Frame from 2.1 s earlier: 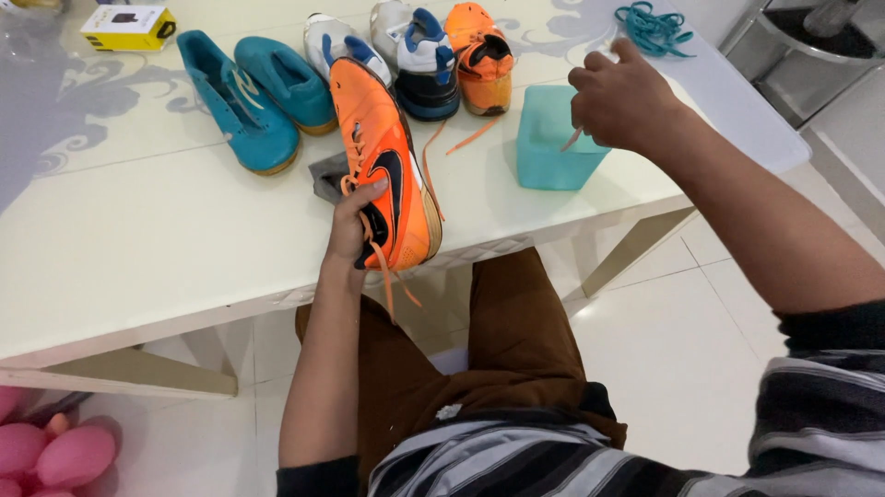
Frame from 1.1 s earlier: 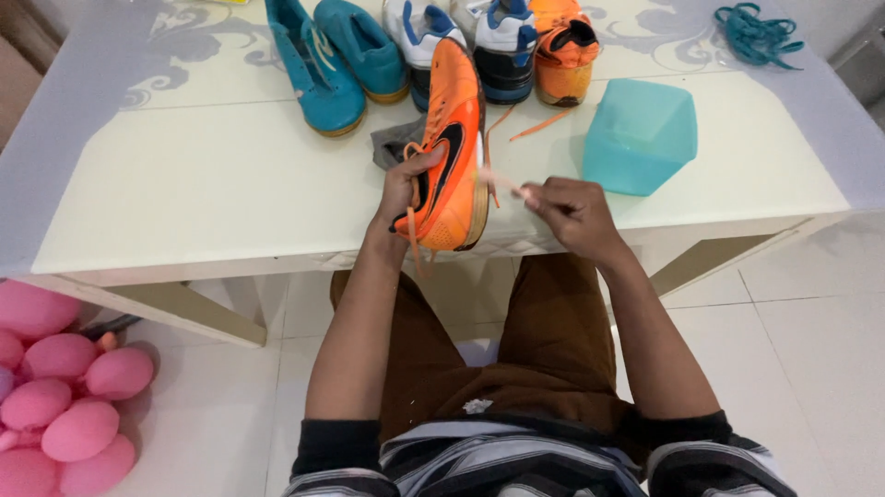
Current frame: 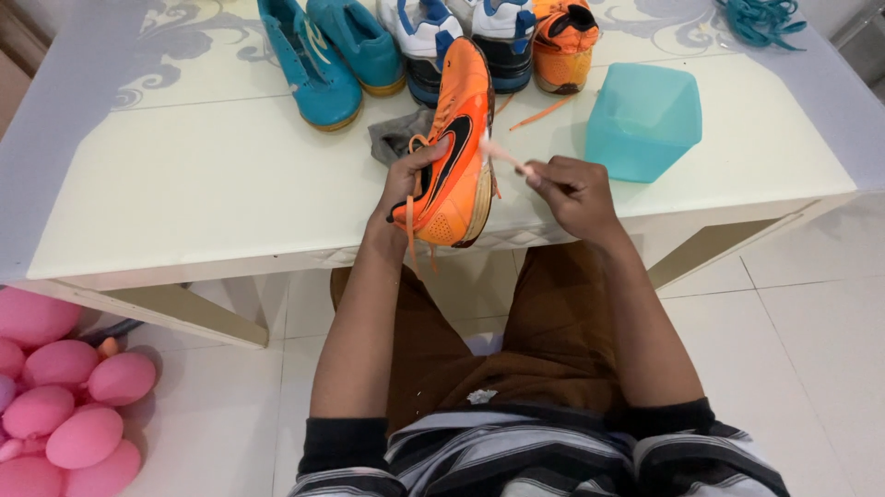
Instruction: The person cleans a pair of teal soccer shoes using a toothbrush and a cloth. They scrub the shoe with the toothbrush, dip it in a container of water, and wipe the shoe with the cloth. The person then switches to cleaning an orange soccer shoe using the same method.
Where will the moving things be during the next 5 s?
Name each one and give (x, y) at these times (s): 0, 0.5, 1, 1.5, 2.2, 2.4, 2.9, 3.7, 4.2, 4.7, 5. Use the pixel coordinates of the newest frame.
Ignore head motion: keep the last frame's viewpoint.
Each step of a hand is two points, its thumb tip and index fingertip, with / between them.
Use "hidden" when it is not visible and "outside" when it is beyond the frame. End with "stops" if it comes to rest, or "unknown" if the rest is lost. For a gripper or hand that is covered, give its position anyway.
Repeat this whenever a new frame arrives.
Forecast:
pink toothbrush: (517, 164) (520, 164) (526, 140) (522, 150) (517, 164) (521, 149) (524, 143) (521, 149) (518, 157) (521, 145) (528, 135)
left hand: (444, 148)/(461, 148) (444, 147)/(465, 151) (448, 155)/(475, 155) (452, 153)/(481, 152) (452, 145)/(476, 156) (454, 147)/(476, 155) (451, 153)/(476, 152) (455, 147)/(480, 151) (452, 151)/(472, 157) (449, 149)/(474, 153) (453, 148)/(477, 151)
right hand: (526, 174)/(521, 168) (528, 175)/(522, 175) (536, 160)/(528, 157) (531, 164)/(532, 182) (531, 176)/(529, 174) (534, 168)/(532, 166) (535, 161)/(531, 161) (533, 165)/(528, 166) (530, 173)/(526, 165) (534, 165)/(529, 160) (534, 161)/(533, 150)

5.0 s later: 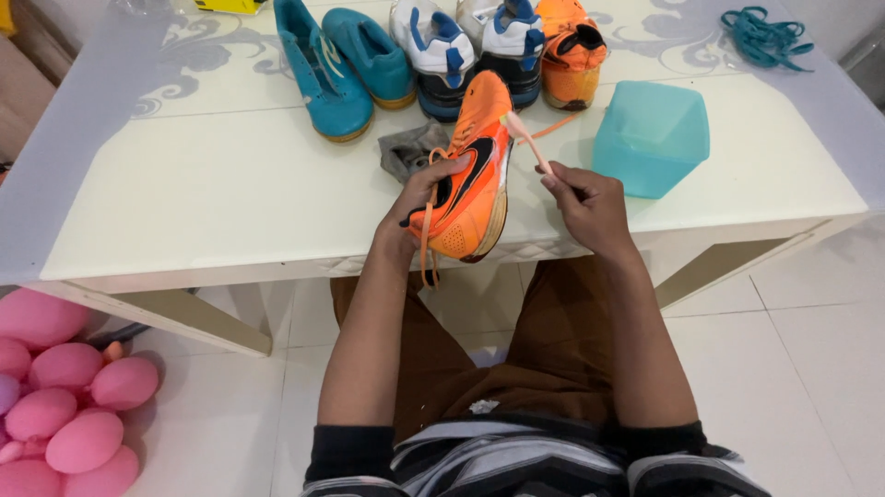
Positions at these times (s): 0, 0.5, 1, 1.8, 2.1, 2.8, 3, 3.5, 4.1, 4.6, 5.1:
pink toothbrush: (535, 150) (536, 148) (534, 150) (532, 163) (533, 157) (535, 157) (527, 173) (529, 163) (527, 170) (529, 177) (524, 195)
left hand: (461, 162)/(485, 166) (477, 153)/(470, 171) (468, 168)/(485, 175) (461, 163)/(485, 170) (461, 165)/(476, 184) (458, 169)/(481, 175) stops
right hand: (541, 177)/(541, 165) (548, 176)/(546, 164) (548, 177)/(544, 167) (543, 185)/(540, 176) (544, 177)/(540, 171) (546, 180)/(540, 171) (541, 190)/(534, 183) (543, 183)/(537, 179) (542, 185)/(539, 184) (542, 192)/(538, 188) (537, 204)/(534, 203)

